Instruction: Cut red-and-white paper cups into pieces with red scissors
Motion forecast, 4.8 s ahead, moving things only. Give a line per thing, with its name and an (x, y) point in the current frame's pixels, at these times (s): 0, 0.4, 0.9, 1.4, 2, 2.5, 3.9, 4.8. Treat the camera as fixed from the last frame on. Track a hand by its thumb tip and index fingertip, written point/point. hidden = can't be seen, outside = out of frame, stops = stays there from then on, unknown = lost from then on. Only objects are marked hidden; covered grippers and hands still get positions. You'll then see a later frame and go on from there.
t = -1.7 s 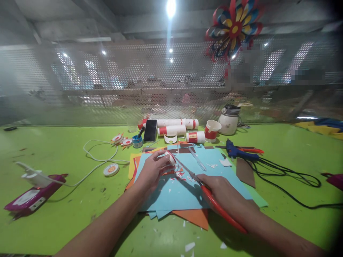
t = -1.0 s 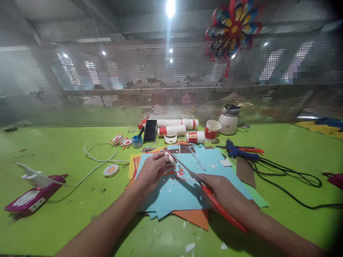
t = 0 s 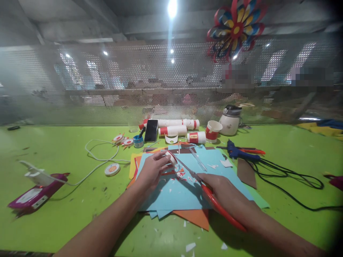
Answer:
right hand: (201, 186)/(195, 188) (203, 187)/(196, 190) (202, 186)/(196, 190) (202, 185)/(197, 190) (201, 186)/(195, 189) (201, 187)/(196, 191) (203, 187)/(197, 192) (207, 186)/(201, 195)

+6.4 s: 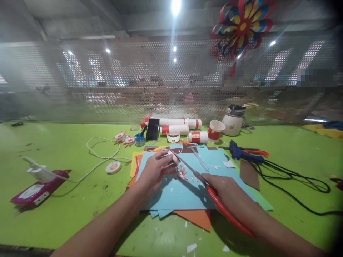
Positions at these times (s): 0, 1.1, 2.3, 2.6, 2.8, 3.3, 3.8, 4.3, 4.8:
right hand: (207, 186)/(201, 192) (209, 185)/(200, 182) (209, 185)/(201, 182) (208, 185)/(199, 180) (210, 185)/(199, 181) (207, 185)/(196, 184) (205, 186)/(197, 187) (206, 187)/(196, 184) (206, 185)/(198, 187)

